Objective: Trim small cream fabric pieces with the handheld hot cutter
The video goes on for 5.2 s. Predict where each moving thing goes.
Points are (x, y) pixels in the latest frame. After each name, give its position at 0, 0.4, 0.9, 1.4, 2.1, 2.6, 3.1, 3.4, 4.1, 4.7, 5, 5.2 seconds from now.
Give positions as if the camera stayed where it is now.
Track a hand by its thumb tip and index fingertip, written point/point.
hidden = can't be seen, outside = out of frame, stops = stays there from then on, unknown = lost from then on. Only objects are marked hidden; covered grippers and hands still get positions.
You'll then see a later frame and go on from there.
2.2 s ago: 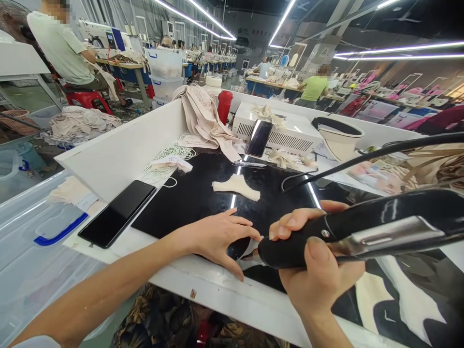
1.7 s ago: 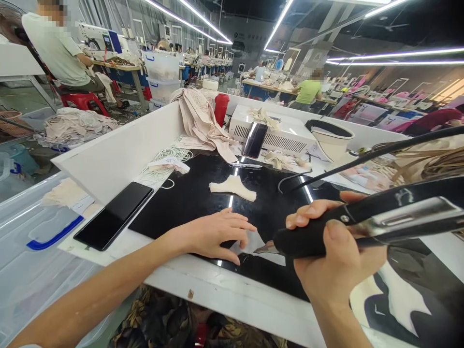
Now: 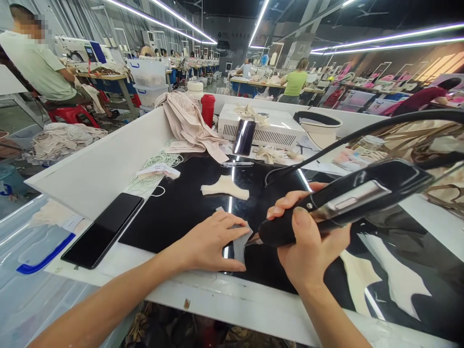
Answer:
black handheld hot cutter: (344, 201) (352, 212) (361, 225) (397, 214) (361, 210) (371, 214) (352, 215) (343, 217) (414, 225) (429, 230) (425, 229) (418, 222)
sheer white fabric piece: (241, 238) (241, 239) (242, 240) (254, 240) (253, 239) (252, 240) (250, 240) (249, 240) (264, 247) stops
left hand: (243, 272)/(254, 235) (244, 273)/(256, 233) (245, 274)/(256, 233) (243, 259)/(251, 252) (245, 262)/(251, 256) (240, 257)/(253, 254) (240, 265)/(253, 255) (242, 271)/(252, 256) (253, 282)/(270, 264) stops
right hand: (289, 204)/(312, 188) (293, 215)/(313, 197) (295, 225)/(317, 205) (333, 208)/(366, 197) (298, 211)/(325, 194) (305, 213)/(328, 196) (293, 216)/(316, 198) (283, 221)/(305, 201) (339, 217)/(368, 203) (345, 219)/(378, 204) (347, 218)/(378, 205) (347, 216)/(375, 203)

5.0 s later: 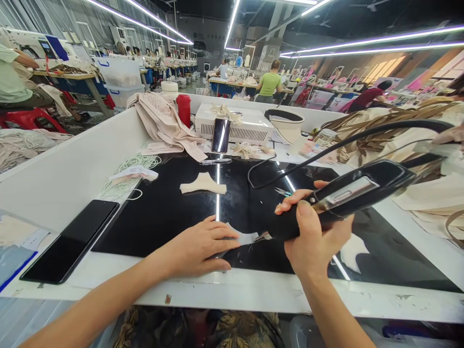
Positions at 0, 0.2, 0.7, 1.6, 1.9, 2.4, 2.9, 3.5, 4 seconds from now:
black handheld hot cutter: (342, 198) (338, 194) (336, 183) (346, 174) stops
sheer white fabric piece: (239, 236) (240, 236) (230, 241) (218, 244) (219, 222) (204, 183) (204, 184) (201, 180) (203, 179)
left hand: (230, 268)/(245, 249) (230, 268)/(245, 248) (222, 240)/(227, 231) (217, 232)/(223, 228) (218, 221)/(214, 224) (199, 181)/(198, 181) (197, 182)/(197, 186) (196, 178)/(196, 181) (240, 227)/(237, 231)
right hand: (296, 198)/(317, 185) (296, 196)/(315, 184) (295, 198)/(328, 177) (228, 232)/(228, 238) (227, 217)/(226, 218) (213, 184)/(209, 187) (211, 179)/(207, 185) (205, 188)/(201, 191) (286, 259)/(272, 257)

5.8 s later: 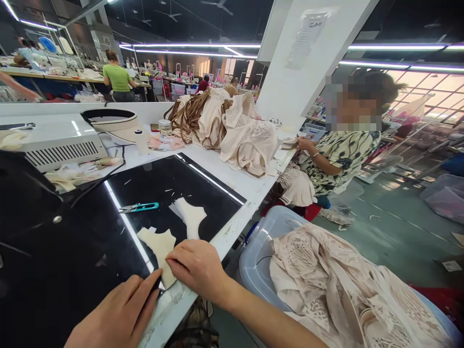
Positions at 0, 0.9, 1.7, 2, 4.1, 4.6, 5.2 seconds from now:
sheer white fabric piece: hidden (183, 220) (174, 203) (156, 277) outside outside outside
right hand: (168, 260)/(167, 263) (180, 229)/(182, 233) (184, 198)/(184, 202) (165, 266)/(161, 277) unknown

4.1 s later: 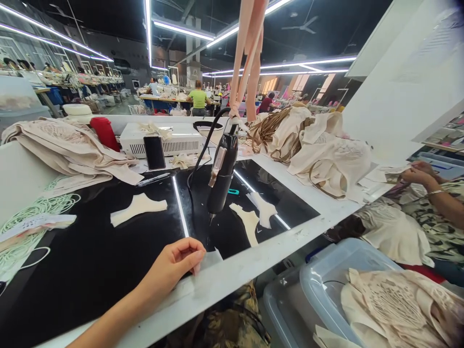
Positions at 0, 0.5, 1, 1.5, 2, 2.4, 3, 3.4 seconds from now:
sheer white fabric piece: (202, 266) (210, 282) (207, 284) (204, 282) (205, 275) (202, 275) (191, 269) (181, 249)
left hand: (207, 250)/(203, 260) (209, 262)/(204, 272) (213, 266)/(206, 276) (206, 260)/(200, 271) (202, 251)/(198, 259) (200, 253)/(197, 260) unknown

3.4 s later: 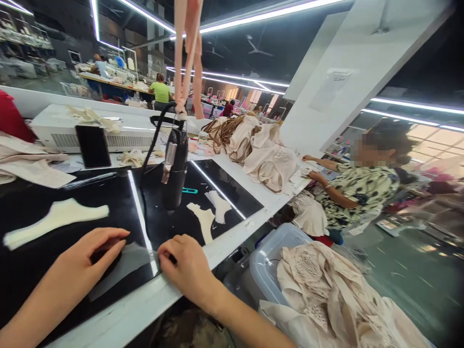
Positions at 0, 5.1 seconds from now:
sheer white fabric piece: (130, 261) (146, 250)
left hand: (126, 239)/(126, 233) (144, 271)/(133, 289)
right hand: (165, 256)/(160, 259) (189, 260)/(193, 269)

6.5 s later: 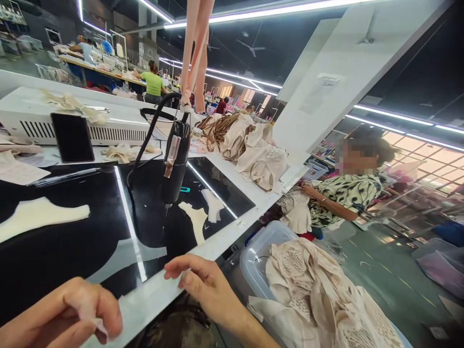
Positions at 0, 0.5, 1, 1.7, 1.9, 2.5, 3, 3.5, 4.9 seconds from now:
sheer white fabric piece: hidden (138, 325) (118, 330) (139, 286) (138, 287) (132, 289) (136, 254) (133, 255) (132, 247)
right hand: (183, 277)/(163, 273) (137, 311)/(143, 306) (130, 299)/(136, 306) (153, 276)/(154, 280) (168, 264)/(163, 255) (160, 282)/(159, 269) (147, 248)/(142, 253) (143, 250)/(138, 249) (142, 249)/(138, 249)

